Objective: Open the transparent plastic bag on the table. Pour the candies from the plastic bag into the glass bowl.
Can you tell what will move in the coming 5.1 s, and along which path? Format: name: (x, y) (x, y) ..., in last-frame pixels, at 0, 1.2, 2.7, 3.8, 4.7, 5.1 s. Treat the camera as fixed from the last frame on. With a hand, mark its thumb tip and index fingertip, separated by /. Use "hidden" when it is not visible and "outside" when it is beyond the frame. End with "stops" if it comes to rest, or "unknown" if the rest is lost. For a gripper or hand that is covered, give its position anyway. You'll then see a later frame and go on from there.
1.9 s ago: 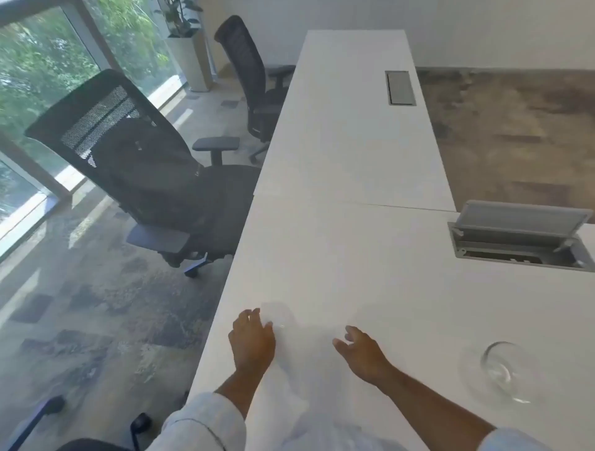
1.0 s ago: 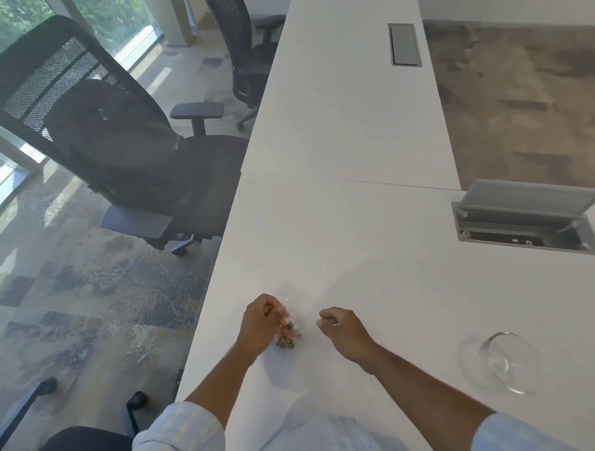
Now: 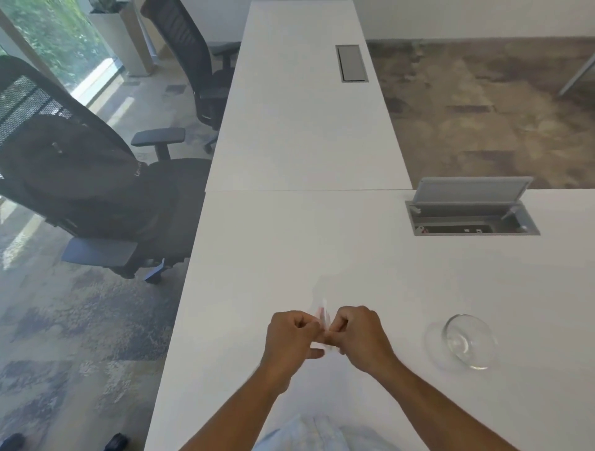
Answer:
transparent plastic bag: (324, 325) (324, 331) (353, 326) (464, 370) (482, 367) (489, 369)
bunch of orange and gold wrapped candies: hidden (324, 338) (345, 323) (446, 364) (465, 341) (465, 341)
left hand: (312, 327)/(319, 337) (320, 327)/(323, 334) (333, 320)/(334, 330) (450, 369)/(464, 365) (460, 360)/(458, 347) (469, 367)/(458, 346)
right hand: (315, 338)/(339, 341) (338, 324)/(335, 336) (341, 348)/(344, 316) (469, 374)/(459, 370) (492, 376)/(481, 366) (500, 346)/(479, 352)

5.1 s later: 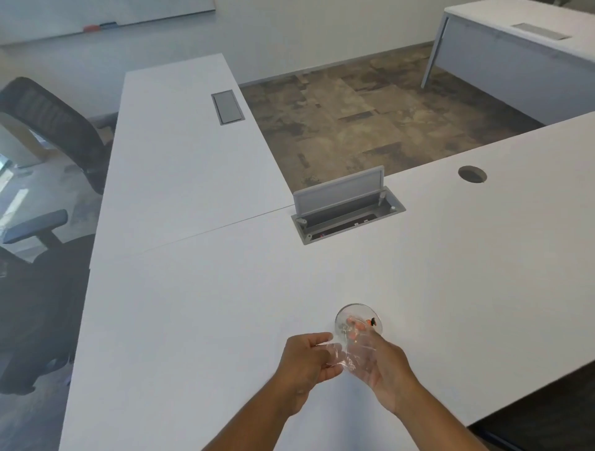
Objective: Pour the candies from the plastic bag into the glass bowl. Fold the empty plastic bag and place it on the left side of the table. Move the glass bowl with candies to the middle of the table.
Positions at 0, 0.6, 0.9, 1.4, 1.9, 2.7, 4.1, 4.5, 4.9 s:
transparent plastic bag: (355, 351) (247, 364) (210, 371) (176, 418) outside outside outside stops
bunch of orange and gold wrapped candies: (360, 326) (360, 326) (360, 326) (360, 326) (360, 326) (360, 326) (358, 330) (346, 328) (274, 328)
small glass bowl: (358, 324) (358, 324) (358, 324) (358, 324) (358, 324) (358, 324) (358, 328) (347, 327) (274, 325)
left hand: (335, 356)/(330, 339) (205, 337)/(220, 356) (166, 350)/(170, 378) (126, 413)/(132, 418) outside outside/(121, 432) (328, 330)/(320, 333) (324, 339)/(338, 331) (254, 349)/(265, 337)
right hand: (357, 326)/(350, 337) (256, 332)/(254, 355) (217, 343)/(219, 371) (208, 375)/(220, 380) (244, 412)/(256, 369) (251, 415)/(259, 374) (379, 346)/(375, 346) (361, 336)/(351, 329) (288, 339)/(274, 333)

